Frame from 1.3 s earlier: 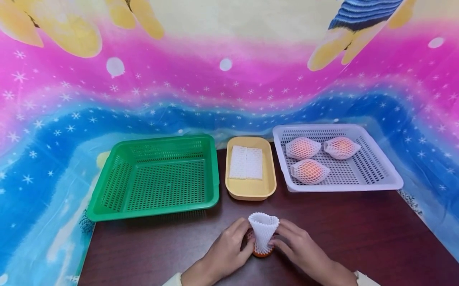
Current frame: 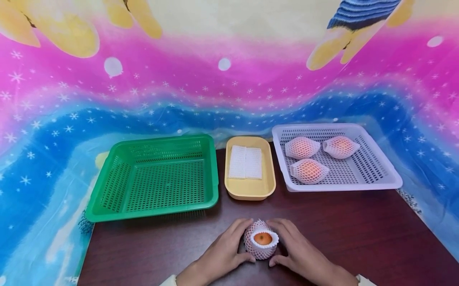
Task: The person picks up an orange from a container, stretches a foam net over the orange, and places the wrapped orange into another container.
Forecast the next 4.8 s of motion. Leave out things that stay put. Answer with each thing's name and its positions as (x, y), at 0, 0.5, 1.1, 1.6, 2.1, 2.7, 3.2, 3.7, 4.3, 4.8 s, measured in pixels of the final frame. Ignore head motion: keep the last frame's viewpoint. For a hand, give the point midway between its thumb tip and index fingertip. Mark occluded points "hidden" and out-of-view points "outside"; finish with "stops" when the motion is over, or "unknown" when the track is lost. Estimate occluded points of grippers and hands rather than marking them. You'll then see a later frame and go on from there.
orange: (260, 240) (262, 241) (261, 240) (262, 241) (262, 241) (261, 241) (262, 242) (262, 241) (262, 224) (261, 211)
white foam net: (260, 241) (263, 241) (260, 241) (262, 242) (262, 242) (261, 242) (262, 243) (262, 243) (262, 227) (261, 213)
left hand: (258, 240) (259, 240) (258, 238) (262, 239) (260, 240) (262, 238) (261, 241) (258, 239) (261, 222) (258, 207)
right hand: (270, 243) (267, 244) (268, 242) (265, 244) (267, 243) (265, 242) (266, 243) (267, 241) (270, 226) (269, 210)

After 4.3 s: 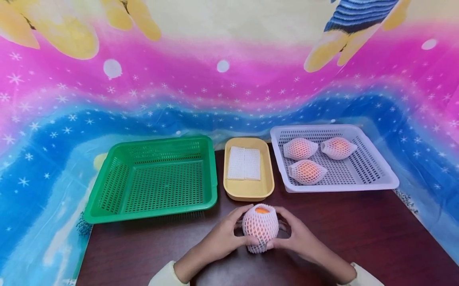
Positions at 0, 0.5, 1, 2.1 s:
orange: (260, 225) (259, 211) (272, 208) (348, 162)
white foam net: (260, 227) (259, 214) (272, 210) (347, 162)
left hand: (260, 222) (256, 208) (269, 206) (301, 189)
right hand: (268, 226) (267, 211) (278, 209) (353, 163)

